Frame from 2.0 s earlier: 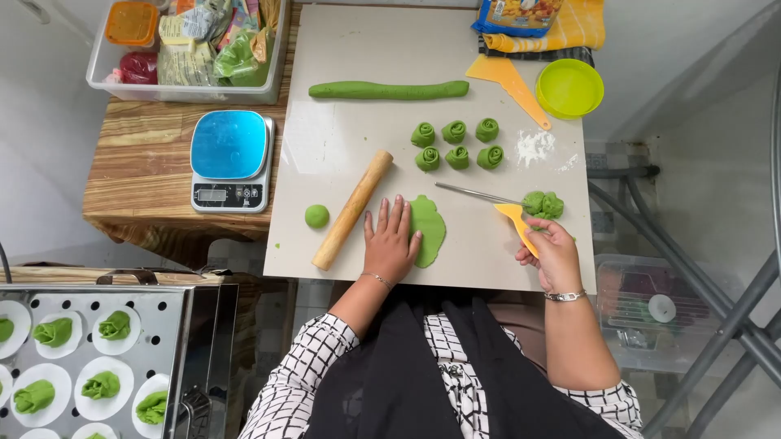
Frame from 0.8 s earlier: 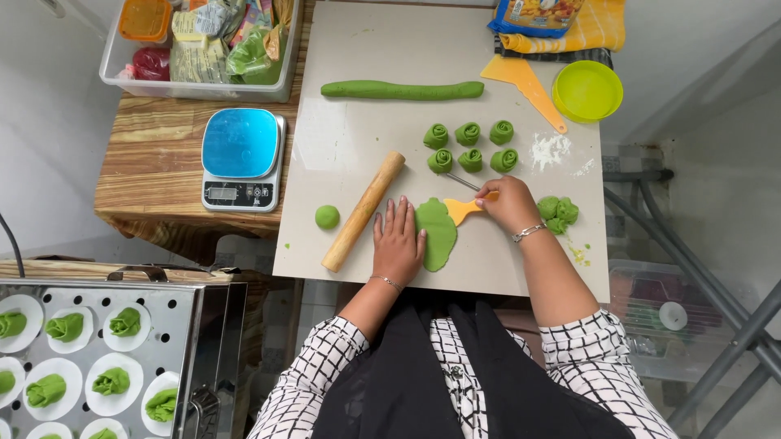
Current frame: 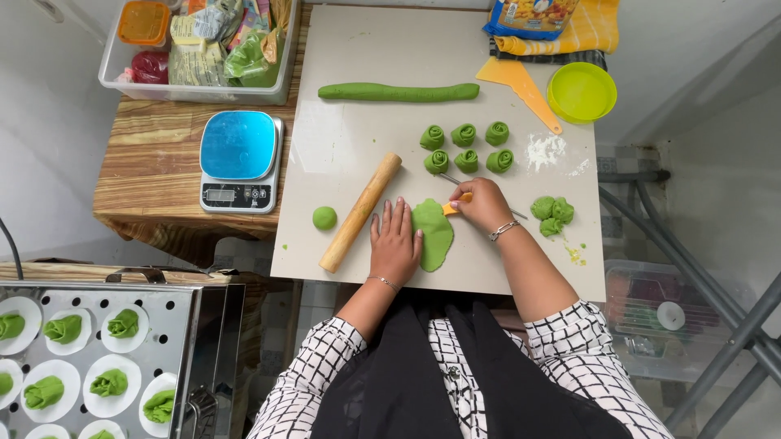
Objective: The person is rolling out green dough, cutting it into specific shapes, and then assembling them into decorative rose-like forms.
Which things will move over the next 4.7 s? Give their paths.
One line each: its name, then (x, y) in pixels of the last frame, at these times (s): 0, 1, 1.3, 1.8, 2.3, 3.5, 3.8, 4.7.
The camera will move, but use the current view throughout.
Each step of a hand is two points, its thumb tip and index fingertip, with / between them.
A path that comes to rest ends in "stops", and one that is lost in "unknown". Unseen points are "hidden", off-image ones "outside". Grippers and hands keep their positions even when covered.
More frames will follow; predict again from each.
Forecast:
small yellow plastic scraper: (463, 201) (452, 209) (489, 201) (534, 243) stops
left hand: (420, 232)/(407, 207) (425, 226)/(419, 208) (423, 224)/(421, 217) (421, 226)/(424, 219) (417, 229)/(422, 221) (425, 242)/(427, 239) (413, 224)/(409, 221) (395, 228)/(390, 218)
right hand: (454, 205)/(453, 200) (454, 206)/(459, 205) (493, 203)/(496, 199) (485, 218)/(490, 194) (426, 230)/(418, 219) (460, 230)/(459, 223) (460, 228)/(459, 223) (467, 226)/(472, 217)

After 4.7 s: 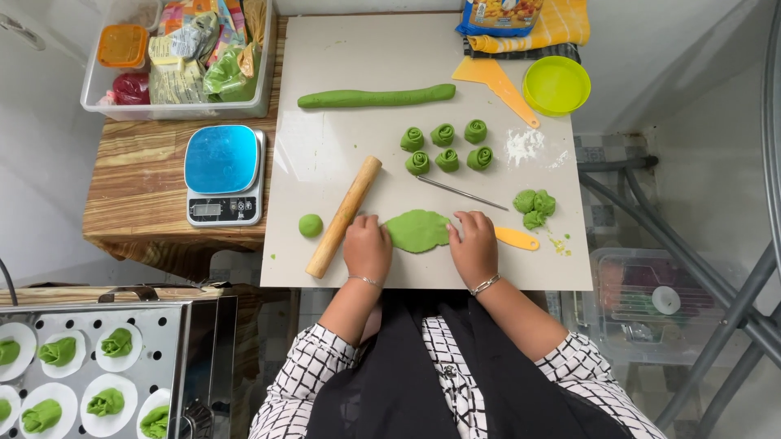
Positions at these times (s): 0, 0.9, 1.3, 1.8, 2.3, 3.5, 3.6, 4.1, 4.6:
wooden rolling pin: (343, 216) (346, 217) (411, 238) (420, 238) (423, 230) (419, 208) (421, 211) (418, 215) (417, 233)
left hand: (381, 231)/(375, 221) (357, 227)/(338, 206) (404, 246)/(411, 227) (405, 239)/(381, 212) (403, 223)/(384, 200) (400, 181)/(378, 167) (400, 189)/(379, 174) (396, 199)/(381, 180) (397, 244)/(381, 213)
right hand: (452, 225)/(456, 216) (464, 237)/(481, 215) (469, 239)/(475, 212) (448, 228)/(453, 203) (447, 217)/(452, 191) (444, 176)/(458, 147) (442, 183)/(454, 153) (445, 192)/(454, 164) (444, 228)/(451, 201)

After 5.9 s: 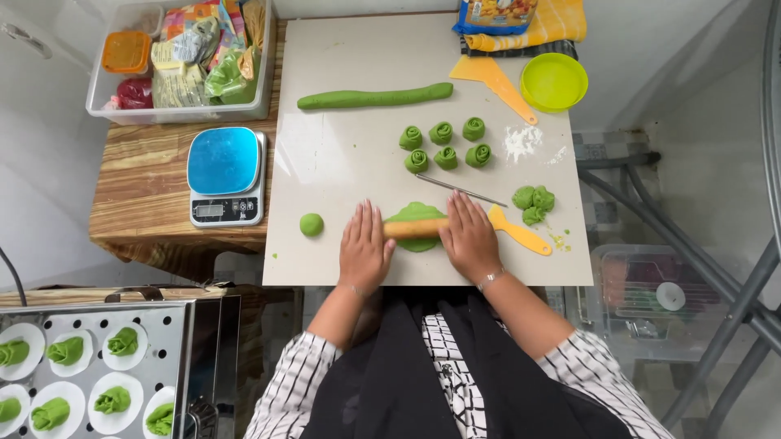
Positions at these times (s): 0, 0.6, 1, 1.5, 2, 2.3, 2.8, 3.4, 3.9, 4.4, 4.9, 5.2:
wooden rolling pin: (416, 228) (417, 216) (418, 238) (417, 241) (418, 228) (419, 256) (418, 235) (419, 220) (419, 231) (418, 244) (419, 215) (418, 239)
left hand: (394, 241)/(377, 210) (392, 197)/(375, 176) (396, 250)/(383, 219) (396, 256)/(378, 222) (394, 224)/(379, 202) (395, 287)/(384, 251) (395, 242)/(380, 214) (395, 211)/(379, 193) (393, 239)/(380, 208) (392, 272)/(381, 237) (394, 207)/(379, 190) (393, 265)/(380, 230)
right hand: (441, 228)/(447, 200) (439, 189)/(447, 160) (442, 245)/(448, 213) (440, 254)/(449, 220) (442, 225)/(449, 194) (448, 293)/(453, 252) (443, 242)/(449, 209) (443, 204)/(453, 178) (448, 231)/(454, 203) (447, 262)/(454, 231) (445, 198)/(454, 172) (447, 250)/(454, 220)

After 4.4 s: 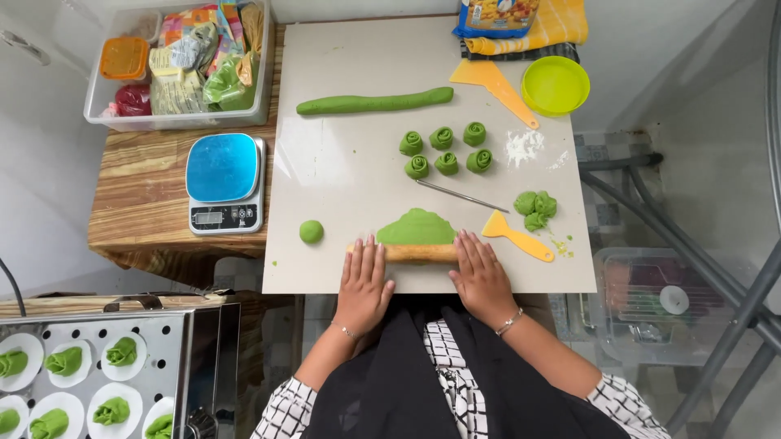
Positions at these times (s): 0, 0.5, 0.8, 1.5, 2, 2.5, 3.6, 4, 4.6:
wooden rolling pin: (420, 254) (421, 223) (420, 248) (419, 245) (419, 221) (416, 214) (417, 237) (415, 232) (420, 244)
left hand: (393, 282)/(383, 246) (395, 216)/(380, 198) (394, 275)/(381, 239) (395, 268)/(381, 234) (394, 215)/(379, 197) (392, 204)/(377, 184) (391, 258)/(381, 226) (392, 247)/(378, 215) (384, 241)/(384, 238)
right hand: (449, 272)/(456, 240) (446, 206)/(455, 180) (449, 259)/(456, 228) (449, 252)/(456, 223) (444, 202)/(453, 174) (443, 187)/(455, 159) (441, 247)/(450, 217) (444, 231)/(452, 201) (453, 256)/(455, 227)

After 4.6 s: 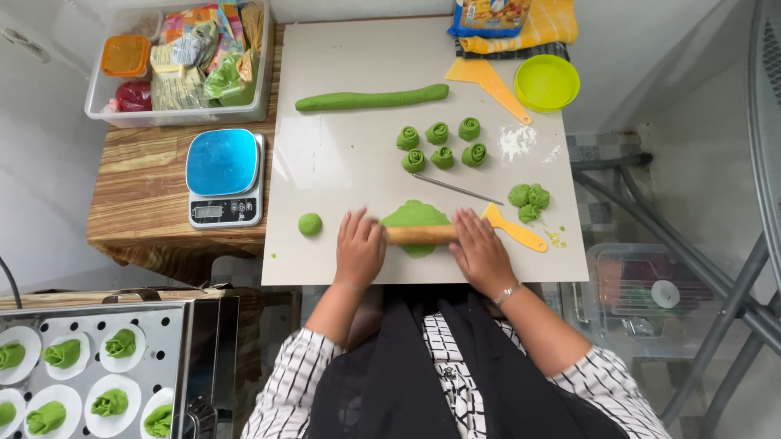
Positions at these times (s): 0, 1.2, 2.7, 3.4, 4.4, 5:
wooden rolling pin: (419, 234) (417, 254) (419, 239) (418, 229) (418, 234) (371, 221)
left hand: (383, 231)/(383, 229) (394, 281)/(379, 245) (397, 249)/(381, 217) (394, 225)/(378, 199) (394, 247)/(379, 218) (361, 250)/(343, 235)
right hand: (450, 246)/(452, 217) (453, 290)/(454, 251) (449, 250)/(456, 220) (445, 225)/(453, 198) (447, 247)/(456, 215) (522, 228)/(534, 207)

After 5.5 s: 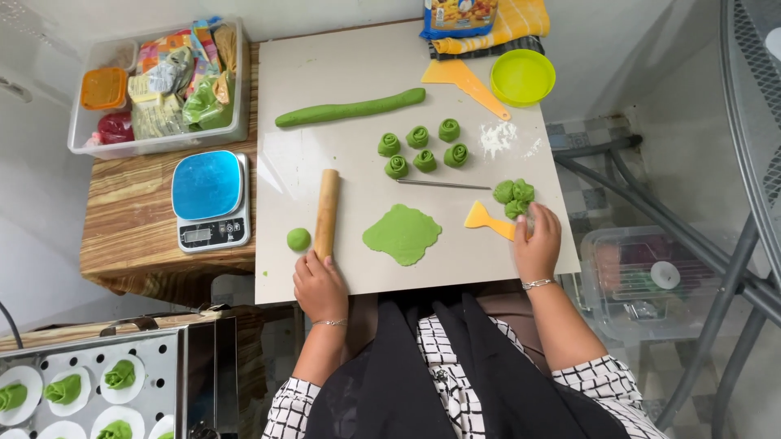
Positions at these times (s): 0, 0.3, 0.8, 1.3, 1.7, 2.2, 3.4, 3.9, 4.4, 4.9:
small yellow plastic scraper: (499, 226) (501, 223) (512, 227) (514, 230) (516, 227) (514, 225) (516, 221) (517, 223) stops
left hand: (329, 258)/(312, 254) (326, 254)/(314, 241) (371, 233)/(358, 217) (373, 233)/(359, 218) stops
right hand: (522, 218)/(531, 207) (506, 217)/(520, 204) (517, 214)/(520, 210) (514, 218)/(529, 207) (518, 214)/(523, 206) (523, 215)/(521, 209) (531, 221)/(521, 205) (529, 211)/(528, 205) (554, 214)/(546, 213) (530, 212)/(530, 214)

